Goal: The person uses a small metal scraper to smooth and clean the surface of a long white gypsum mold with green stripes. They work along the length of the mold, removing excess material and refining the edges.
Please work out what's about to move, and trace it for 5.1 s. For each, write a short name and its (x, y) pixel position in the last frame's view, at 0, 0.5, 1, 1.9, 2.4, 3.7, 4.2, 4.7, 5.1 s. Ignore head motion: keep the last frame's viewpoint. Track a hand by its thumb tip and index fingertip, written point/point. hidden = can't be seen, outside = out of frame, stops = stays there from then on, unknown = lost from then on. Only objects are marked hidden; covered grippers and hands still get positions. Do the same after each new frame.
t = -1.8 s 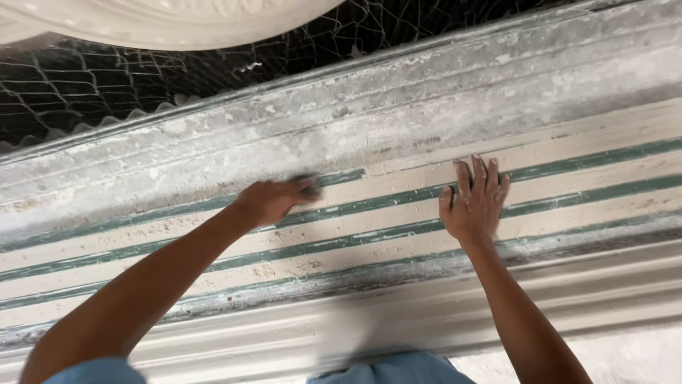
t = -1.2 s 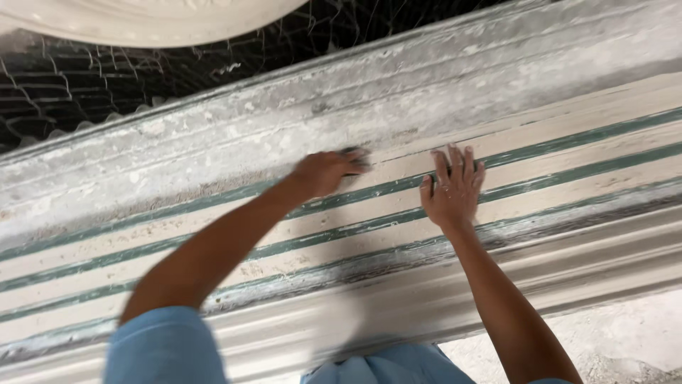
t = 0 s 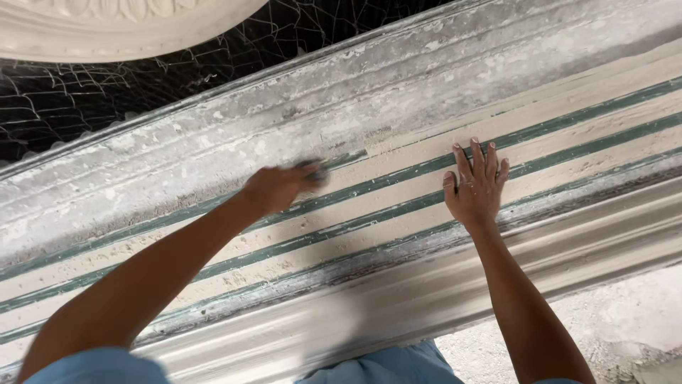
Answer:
small metal scraper with purple and yellow handle: (310, 173) (331, 165) (327, 165) (346, 145) (382, 139) (338, 159) (364, 149) (387, 148) (444, 127)
left hand: (288, 187)/(322, 188) (322, 183)/(345, 180) (319, 183)/(345, 176) (330, 163)/(359, 158) (370, 156)/(397, 153) (326, 172)/(353, 167) (351, 162)/(379, 160) (369, 164)/(397, 163) (428, 144)/(448, 143)
right hand: (449, 173)/(455, 147) (449, 175)/(455, 150) (443, 173)/(448, 147) (488, 141)/(493, 114) (484, 143)/(492, 115) (483, 149)/(490, 121) (482, 155)/(487, 128) (479, 162)/(486, 133) (481, 162)/(496, 136)

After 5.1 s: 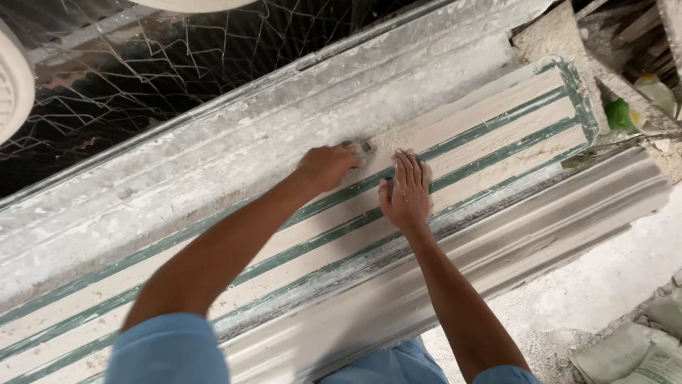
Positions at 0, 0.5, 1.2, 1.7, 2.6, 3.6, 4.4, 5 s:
small metal scraper with purple and yellow handle: (354, 151) (380, 153) (331, 152) (353, 141) (407, 124) (421, 113) (465, 97) (497, 92)
left hand: (341, 169)/(360, 167) (377, 166)/(389, 163) (325, 168)/(348, 157) (346, 158)/(371, 149) (401, 143)/(421, 136) (409, 129)/(434, 124) (460, 114)/(473, 111) (491, 110)/(501, 109)
right hand: (386, 184)/(396, 159) (384, 183)/(400, 160) (527, 97)/(528, 81) (541, 94)/(548, 71) (546, 101)/(552, 76) (544, 101)/(552, 77) (551, 105)/(560, 82) (554, 107)/(562, 82)

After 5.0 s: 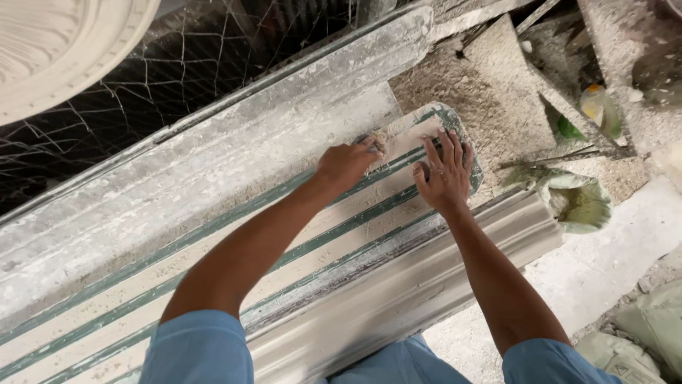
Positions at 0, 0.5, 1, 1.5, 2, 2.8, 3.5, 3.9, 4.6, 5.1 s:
small metal scraper with purple and yellow handle: (367, 145) (371, 139) (402, 126) (415, 115) (318, 159) (350, 147) (401, 119) (418, 118) (288, 166) outside
left hand: (362, 163)/(374, 161) (359, 161)/(376, 159) (395, 143)/(411, 139) (421, 131)/(428, 129) (307, 179)/(335, 168) (348, 167)/(364, 161) (409, 132)/(415, 130) (426, 131)/(424, 130) (288, 170)/(284, 187) outside
right hand: (417, 163)/(423, 137) (410, 169)/(417, 141) (407, 172)/(422, 143) (413, 168)/(427, 146) (411, 169)/(421, 148) (406, 172)/(419, 149) (405, 173)/(419, 151) (404, 170)/(420, 149) (400, 157)/(405, 146) (380, 227)/(378, 228)

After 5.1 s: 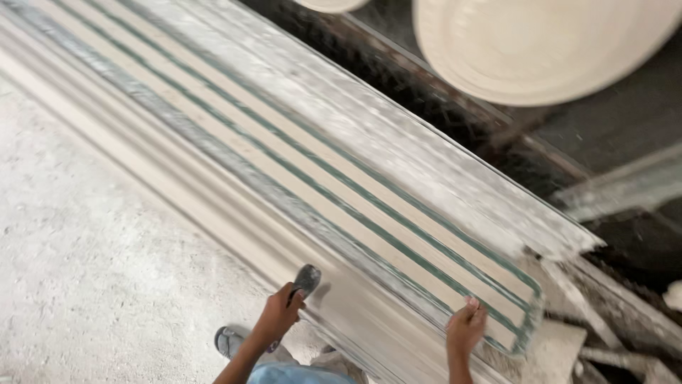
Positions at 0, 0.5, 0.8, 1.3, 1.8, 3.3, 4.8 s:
small metal scraper with purple and yellow handle: (298, 293) (114, 336) (57, 329) outside outside outside outside
left hand: (301, 292)/(303, 293) (157, 313)/(168, 322) (97, 304)/(104, 317) (29, 182)/(41, 194) outside outside (82, 0)/outside
right hand: (476, 301)/(465, 301) (230, 259)/(216, 262) (151, 237)/(152, 240) (64, 130)/(82, 137) (40, 57)/(41, 70) (109, 1)/(101, 3) (91, 32)/(105, 23)

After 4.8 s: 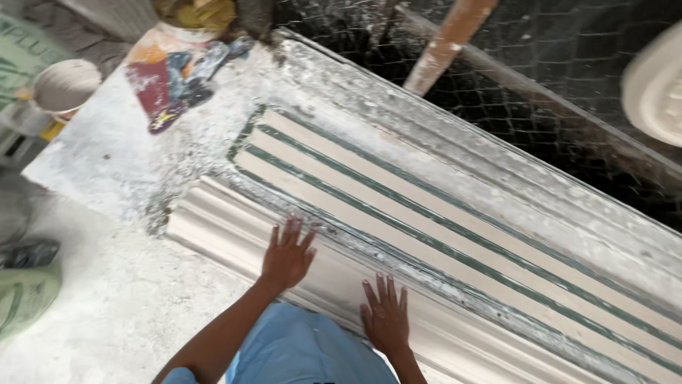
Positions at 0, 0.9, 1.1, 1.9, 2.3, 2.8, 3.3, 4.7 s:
small metal scraper with purple and yellow handle: (179, 107) (178, 109) (135, 178) (164, 242) (164, 242) (176, 236) (174, 227) (188, 230)
left hand: (313, 251)/(312, 229) (197, 137)/(187, 116) (156, 203)/(153, 198) (172, 267)/(172, 257) (178, 262)/(177, 259) (187, 255)/(190, 247) (181, 252)/(178, 249) (195, 260)/(198, 241)
right hand: (364, 305)/(367, 281) (250, 238)/(251, 222) (209, 230)/(207, 214) (214, 226)/(215, 232) (215, 221)/(221, 230) (221, 221)/(230, 220) (217, 221)/(220, 215) (215, 213)/(217, 209)

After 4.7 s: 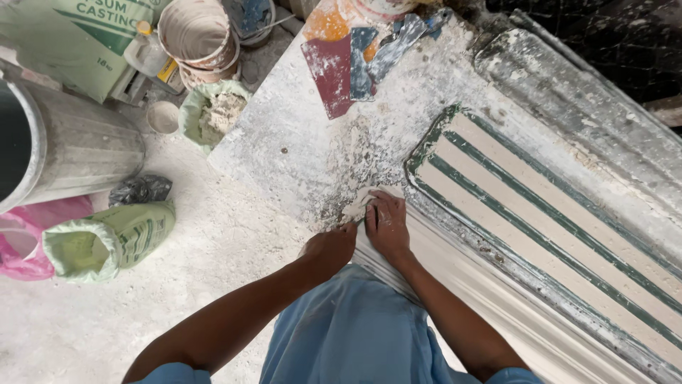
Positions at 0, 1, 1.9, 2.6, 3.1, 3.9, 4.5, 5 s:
small metal scraper with purple and yellow handle: (347, 225) (341, 220) (345, 220) (343, 217) (340, 219) (348, 219) (362, 193) (360, 204)
left hand: (339, 249)/(342, 229) (341, 240)/(340, 228) (337, 235)/(338, 218) (336, 233)/(336, 219) (332, 233)/(328, 216) (340, 234)/(345, 216) (351, 206)/(354, 193) (357, 221)/(357, 207)
right hand: (370, 207)/(371, 203) (370, 204)/(373, 203) (369, 202)/(371, 199) (369, 201)/(371, 199) (362, 216)/(370, 217) (368, 230)/(372, 227) (371, 223)/(375, 222) (369, 224)/(374, 222)

